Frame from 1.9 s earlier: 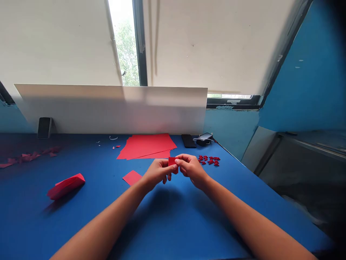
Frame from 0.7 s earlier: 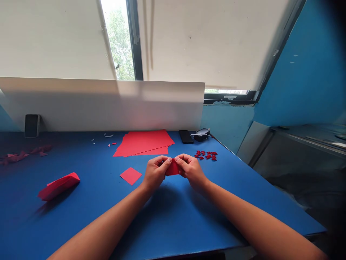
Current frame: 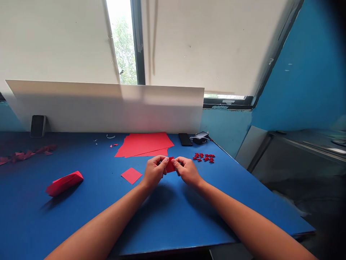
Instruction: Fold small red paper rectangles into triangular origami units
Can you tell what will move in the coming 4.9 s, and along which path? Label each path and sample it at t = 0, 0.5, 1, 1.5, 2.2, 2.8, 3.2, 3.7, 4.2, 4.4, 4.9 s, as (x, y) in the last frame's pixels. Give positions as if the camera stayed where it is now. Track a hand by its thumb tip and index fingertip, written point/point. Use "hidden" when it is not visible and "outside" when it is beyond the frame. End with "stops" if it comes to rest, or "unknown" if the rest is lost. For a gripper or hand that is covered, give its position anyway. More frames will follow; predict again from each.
small red paper rectangle: (170, 165) (170, 168) (169, 172) (158, 159) (171, 171) (176, 174) (173, 172) (173, 174) (172, 169) (171, 165) (170, 163)
left hand: (169, 158)/(170, 164) (169, 159)/(170, 163) (173, 164)/(170, 168) (159, 151)/(158, 157) (173, 167)/(172, 170) (173, 168)/(173, 172) (171, 164)/(171, 167) (173, 167)/(171, 170) (170, 162)/(173, 168) (174, 165)/(175, 169) (173, 164)/(172, 168)
right hand: (172, 160)/(173, 168) (172, 165)/(173, 171) (171, 169)/(172, 174) (175, 165)/(177, 170) (173, 169)/(173, 172) (179, 168)/(178, 172) (175, 167)/(176, 171) (175, 170)/(174, 174) (175, 164)/(175, 168) (174, 163)/(174, 163) (172, 169)/(171, 163)

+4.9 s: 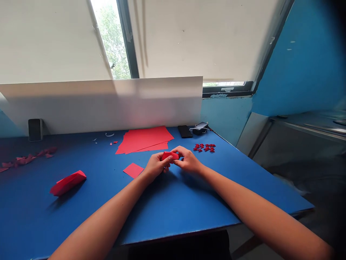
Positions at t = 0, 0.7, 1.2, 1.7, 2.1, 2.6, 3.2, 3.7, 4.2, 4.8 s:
small red paper rectangle: (170, 156) (172, 157) (171, 155) (171, 155) (171, 160) (172, 162) (172, 161) (171, 159) (169, 157) (168, 163)
left hand: (173, 156)/(172, 161) (171, 155)/(170, 162) (171, 155)/(166, 146) (172, 157)/(171, 156) (172, 157)/(172, 158) (170, 158)/(170, 161) (169, 156)/(167, 161) (168, 156)/(167, 160) (167, 152)/(171, 157) (168, 163)/(167, 168)
right hand: (172, 162)/(171, 156) (175, 154)/(176, 146) (173, 158)/(171, 150) (173, 156)/(171, 154) (173, 157)/(172, 159) (173, 157)/(174, 161) (176, 152)/(175, 154) (177, 151)/(177, 154) (171, 160)/(171, 155) (169, 162)/(170, 159)

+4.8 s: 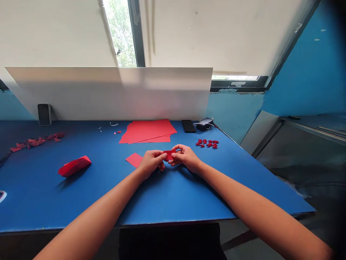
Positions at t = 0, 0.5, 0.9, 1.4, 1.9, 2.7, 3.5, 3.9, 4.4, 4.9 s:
left hand: (169, 155)/(167, 159) (165, 152)/(165, 153) (165, 156)/(165, 154) (168, 154)/(168, 152) (167, 152)/(167, 153) (168, 153)/(168, 154) stops
right hand: (171, 154)/(172, 151) (170, 157)/(167, 156) (169, 155)/(170, 154) (169, 154)/(171, 148) (170, 153)/(170, 152) (169, 154)/(169, 152) (169, 155)/(167, 153) (168, 155)/(167, 154) (166, 156)/(166, 159) (167, 156)/(168, 160)

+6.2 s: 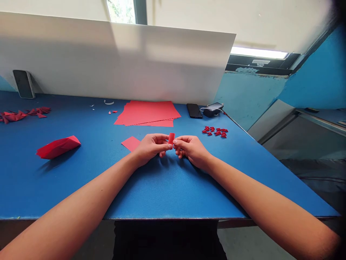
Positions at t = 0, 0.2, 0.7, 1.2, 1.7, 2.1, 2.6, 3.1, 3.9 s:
small red paper rectangle: (171, 139) (171, 140) (173, 141) (173, 141) (173, 141) (172, 140) (172, 140) (172, 142) (170, 147)

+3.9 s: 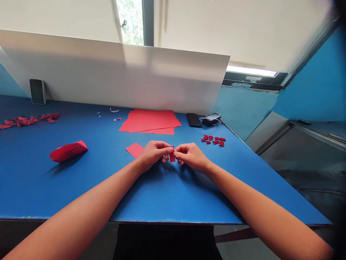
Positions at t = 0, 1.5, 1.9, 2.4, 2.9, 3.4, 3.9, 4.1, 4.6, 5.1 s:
small red paper rectangle: (172, 154) (171, 151) (175, 137) (175, 131) (177, 132) (176, 135) (175, 131) (176, 131) (176, 130) (177, 137)
left hand: (174, 149)/(174, 153) (171, 146)/(171, 150) (175, 134)/(172, 137) (173, 129)/(170, 132) (176, 129)/(176, 134) (176, 135)/(176, 139) (177, 129)/(175, 136) (177, 129)/(176, 135) (175, 127)/(175, 135) (177, 136)/(175, 143)
right hand: (173, 154)/(174, 159) (172, 156)/(176, 161) (177, 141)/(179, 143) (179, 130)/(179, 133) (179, 132)/(179, 134) (177, 134)/(177, 137) (177, 129)/(177, 134) stops

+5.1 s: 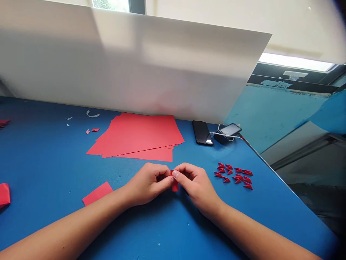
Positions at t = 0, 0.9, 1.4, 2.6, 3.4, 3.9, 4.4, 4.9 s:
small red paper rectangle: (175, 181) (171, 176) (179, 172) (172, 174) (166, 164) (172, 177) (172, 172) (172, 173)
left hand: (174, 179)/(170, 189) (172, 174)/(171, 179) (166, 163)/(162, 169) (167, 165)/(167, 165) (166, 162)/(162, 167) (174, 173)/(170, 178) (172, 168)/(171, 170) (172, 170)/(172, 177)
right hand: (173, 172)/(172, 178) (173, 174)/(175, 180) (181, 168)/(184, 175) (175, 172)/(177, 177) (181, 166)/(182, 172) (174, 173)/(176, 179) (176, 168)/(177, 175) (174, 170)/(175, 180)

